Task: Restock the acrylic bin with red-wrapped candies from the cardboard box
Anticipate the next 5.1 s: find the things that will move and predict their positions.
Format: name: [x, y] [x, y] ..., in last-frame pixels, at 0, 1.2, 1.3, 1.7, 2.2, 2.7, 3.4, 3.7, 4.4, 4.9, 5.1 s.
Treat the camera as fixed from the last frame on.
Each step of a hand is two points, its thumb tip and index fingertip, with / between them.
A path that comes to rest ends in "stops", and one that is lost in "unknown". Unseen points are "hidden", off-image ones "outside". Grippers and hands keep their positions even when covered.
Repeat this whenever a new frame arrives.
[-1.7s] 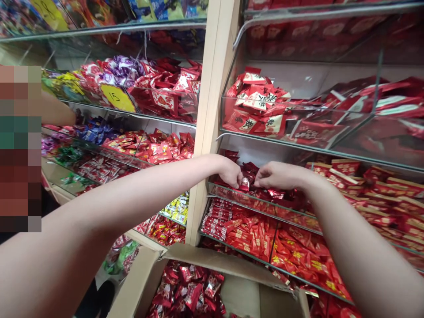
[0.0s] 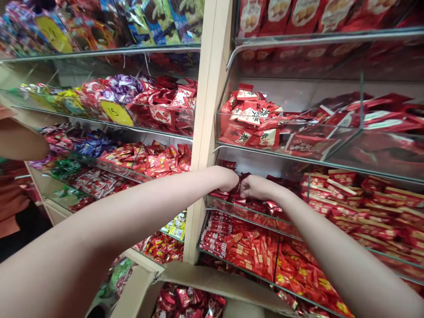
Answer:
right hand: [243, 197]/[243, 197] [262, 193]/[261, 189] [263, 197]/[261, 193] [260, 182]/[260, 180] [240, 178]/[238, 178] [257, 202]/[256, 194] [262, 197]/[258, 197] [251, 196]/[249, 191] [281, 205]/[272, 207] [268, 201]/[266, 201] [269, 214]/[266, 215]

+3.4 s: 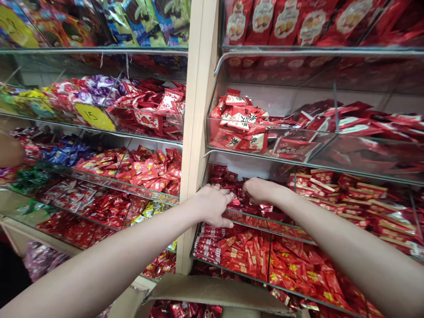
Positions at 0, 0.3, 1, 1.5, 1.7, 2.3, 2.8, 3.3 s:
left hand: [235, 228]/[234, 197] [238, 231]/[235, 198] [250, 207]/[251, 206] [247, 204]/[247, 206] [243, 200]/[244, 204] [240, 209]/[238, 209] [245, 210]/[239, 211] [241, 210]/[248, 203]
right hand: [254, 200]/[250, 200] [244, 200]/[241, 195] [272, 206]/[264, 208] [260, 203]/[258, 204] [261, 216]/[259, 217] [256, 218]/[255, 220] [254, 215]/[253, 218] [253, 209]/[263, 218]

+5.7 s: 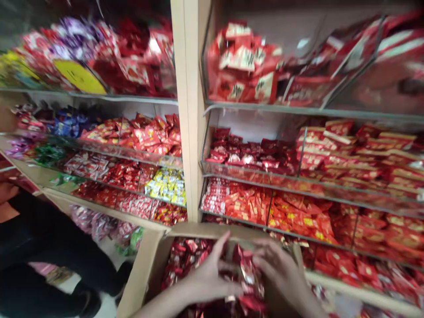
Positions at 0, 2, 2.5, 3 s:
red-wrapped candy: [246, 269] [246, 130] [247, 142] hidden
right hand: [255, 263]/[251, 250] [245, 127]/[248, 128] [252, 149]/[245, 142] [211, 261]/[210, 243]

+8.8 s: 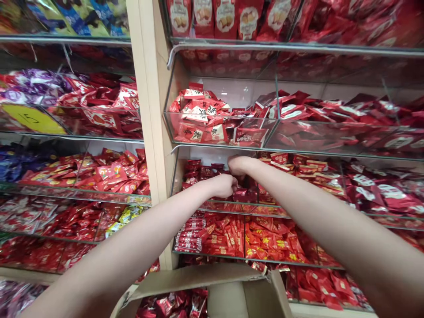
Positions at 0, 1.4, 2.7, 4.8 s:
left hand: [236, 190]/[238, 192] [226, 198]/[227, 196] [221, 200]/[226, 198] unknown
right hand: [233, 176]/[233, 177] [252, 227]/[246, 227] [228, 211]/[225, 209] unknown

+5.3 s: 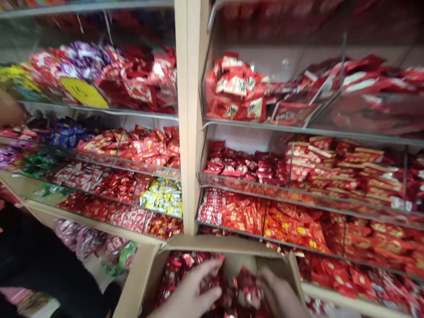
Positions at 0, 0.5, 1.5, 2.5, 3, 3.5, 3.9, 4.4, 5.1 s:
red-wrapped candy: [248, 286] [241, 244] [230, 253] [238, 153] [247, 150] [249, 151] [249, 151] [249, 151] hidden
red-wrapped candy: hidden [222, 292] hidden hidden hidden [201, 251] [228, 220] [221, 242] [240, 152]
left hand: [224, 291]/[223, 253] [227, 270]/[219, 242] [228, 245]/[230, 233] unknown
right hand: [257, 277]/[255, 286] [253, 249]/[254, 252] [249, 276]/[244, 264] [241, 152]/[247, 146] [245, 149]/[250, 144] [212, 253]/[208, 241] [237, 207]/[238, 214] [234, 240]/[219, 229] [243, 149]/[245, 152]

